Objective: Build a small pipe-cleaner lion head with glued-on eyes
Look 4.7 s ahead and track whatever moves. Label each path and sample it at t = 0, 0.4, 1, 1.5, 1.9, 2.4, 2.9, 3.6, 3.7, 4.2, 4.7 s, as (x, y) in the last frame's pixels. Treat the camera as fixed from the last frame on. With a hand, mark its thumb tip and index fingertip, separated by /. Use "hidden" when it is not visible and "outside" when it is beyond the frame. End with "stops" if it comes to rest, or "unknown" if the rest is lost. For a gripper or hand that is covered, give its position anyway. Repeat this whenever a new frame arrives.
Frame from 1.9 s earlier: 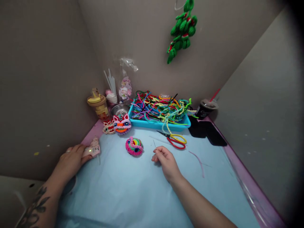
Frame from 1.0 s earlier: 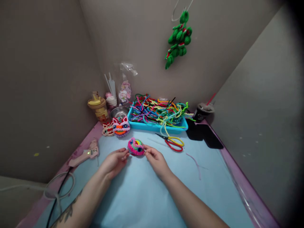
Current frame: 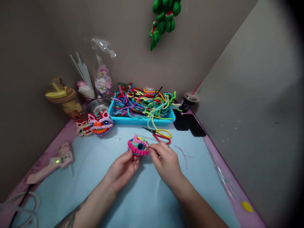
pink rainbow pipe-cleaner lion head: (139, 146) (139, 147) (140, 149) (138, 149) (138, 149) (138, 149) (137, 148) (137, 147) (136, 147) (120, 137) (120, 140)
left hand: (134, 152)/(135, 150) (135, 155)/(136, 152) (137, 157)/(137, 153) (137, 157)/(136, 154) (137, 156)/(137, 154) (136, 157)/(137, 155) (135, 157)/(135, 154) (134, 155)/(133, 154) (134, 155)/(132, 153) (118, 146)/(116, 144) (127, 149)/(124, 145)
right hand: (152, 150)/(147, 148) (152, 153)/(146, 149) (153, 154)/(146, 149) (151, 154)/(144, 148) (150, 154)/(144, 149) (150, 153)/(144, 149) (149, 155)/(142, 150) (150, 155)/(146, 153) (150, 155)/(145, 153) (157, 150)/(151, 146) (150, 149)/(145, 147)

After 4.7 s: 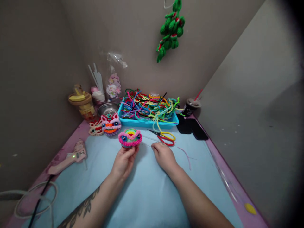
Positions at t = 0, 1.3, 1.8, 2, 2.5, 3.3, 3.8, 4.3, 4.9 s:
pink rainbow pipe-cleaner lion head: (130, 138) (144, 143) stops
left hand: (136, 146)/(133, 143) (144, 152)/(144, 146) (147, 156)/(146, 149) (147, 156)/(146, 148) (147, 156)/(146, 149) (147, 154)/(147, 148) (147, 154)/(147, 149) (147, 154)/(146, 148) (145, 153)/(145, 147)
right hand: (155, 148)/(151, 147) (162, 146)/(160, 146) (161, 147)/(159, 148) (162, 147)/(159, 149) (162, 147)/(159, 149) (161, 147)/(158, 147) (162, 146)/(158, 147) (162, 147)/(159, 147) (161, 149)/(156, 146)

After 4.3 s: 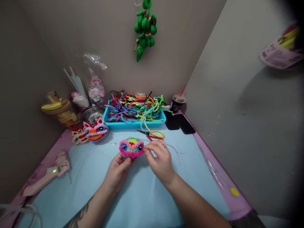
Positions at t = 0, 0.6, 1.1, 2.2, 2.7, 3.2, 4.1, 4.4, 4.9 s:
pink rainbow pipe-cleaner lion head: (132, 148) (130, 148) (126, 148) (129, 149) (128, 149) (129, 148) (131, 163) stops
left hand: (132, 158)/(133, 151) (131, 157)/(132, 151) (130, 155)/(131, 148) (132, 157)/(133, 152) (132, 157)/(133, 153) (127, 153)/(130, 150) (128, 161)/(130, 162) (130, 161)/(131, 166) (130, 160)/(130, 165)
right hand: (148, 149)/(144, 149) (146, 151)/(140, 149) (144, 152)/(144, 142) (137, 154)/(139, 147) (136, 156)/(138, 149) (136, 159)/(137, 145) (140, 154)/(137, 144) (140, 156)/(135, 147) (139, 156)/(135, 146)

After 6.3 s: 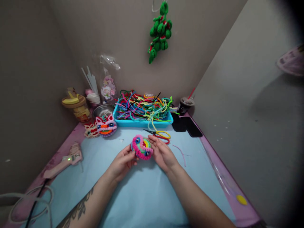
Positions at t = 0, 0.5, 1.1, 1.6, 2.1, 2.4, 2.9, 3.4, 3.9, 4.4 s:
pink rainbow pipe-cleaner lion head: (142, 148) (130, 140) (133, 147) (133, 147) (133, 147) (134, 144) stops
thin metal needle: hidden (144, 147) (146, 148) (146, 148) (145, 142) (144, 139) (137, 152) (77, 167) hidden hidden
left hand: (137, 152)/(139, 147) (132, 148)/(131, 146) (119, 148)/(116, 132) (134, 157)/(124, 138) (135, 155)/(127, 134) (136, 149)/(127, 133) (136, 151)/(137, 156) (76, 150)/(79, 151) (85, 143)/(90, 144) (82, 141)/(88, 139)
right hand: (156, 141)/(151, 137) (147, 145)/(146, 143) (153, 148)/(151, 149) (151, 149)/(150, 149) (162, 143)/(161, 143) (147, 142)/(148, 146) (138, 154)/(140, 160) (138, 160)/(140, 160) (140, 159)/(140, 159) (141, 157)/(142, 159)

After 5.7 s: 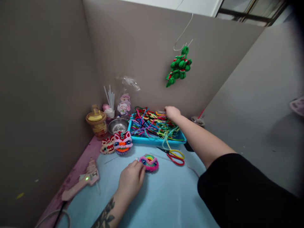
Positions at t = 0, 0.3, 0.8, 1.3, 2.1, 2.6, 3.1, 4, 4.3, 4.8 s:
bent golden-yellow pipe cleaner: (160, 114) (160, 114) (157, 114) (159, 115) (162, 116) (168, 105) (169, 105) (148, 168) (154, 139) (165, 115)
left hand: (143, 168)/(144, 171) (143, 168)/(144, 170) (144, 168)/(145, 170) (138, 163)/(139, 164) (145, 169)/(146, 170) (145, 169)/(146, 170) (144, 168)/(145, 169) (139, 162)/(137, 167) (144, 164)/(140, 153) (147, 175)/(150, 168)
right hand: (166, 114)/(164, 113) (168, 117)/(167, 117) (159, 117)/(160, 116) (152, 126)/(153, 126) (169, 113)/(166, 111) (174, 107)/(173, 111) (178, 106)/(178, 110) (160, 168)/(161, 172) (163, 138)/(162, 143) (153, 126)/(152, 124)

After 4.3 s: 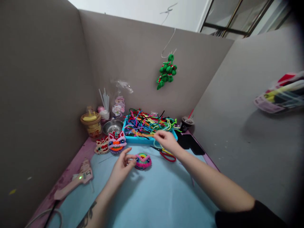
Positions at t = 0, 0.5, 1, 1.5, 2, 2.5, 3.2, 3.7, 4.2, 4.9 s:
bent golden-yellow pipe cleaner: (145, 135) (156, 114) stops
straight bright orange pipe cleaner: hidden hidden hidden hidden (160, 92) (153, 99) (149, 124) (148, 127) (141, 119) (137, 144)
left hand: (136, 159)/(133, 150) (140, 170)/(142, 164) (141, 172)/(144, 168) (142, 174)/(145, 170) (142, 174)/(145, 169) (143, 174)/(146, 170) (144, 175)/(147, 170) (145, 176)/(148, 172) (144, 175)/(147, 170) (141, 164)/(138, 153)
right hand: (154, 135)/(154, 140) (146, 126)/(146, 124) (153, 110)/(150, 110) (155, 117)/(151, 115) (169, 100)/(167, 99) (163, 108)/(162, 110) (151, 127)/(152, 126) (156, 130)/(158, 131) (144, 125)/(144, 125) (146, 148)/(145, 152)

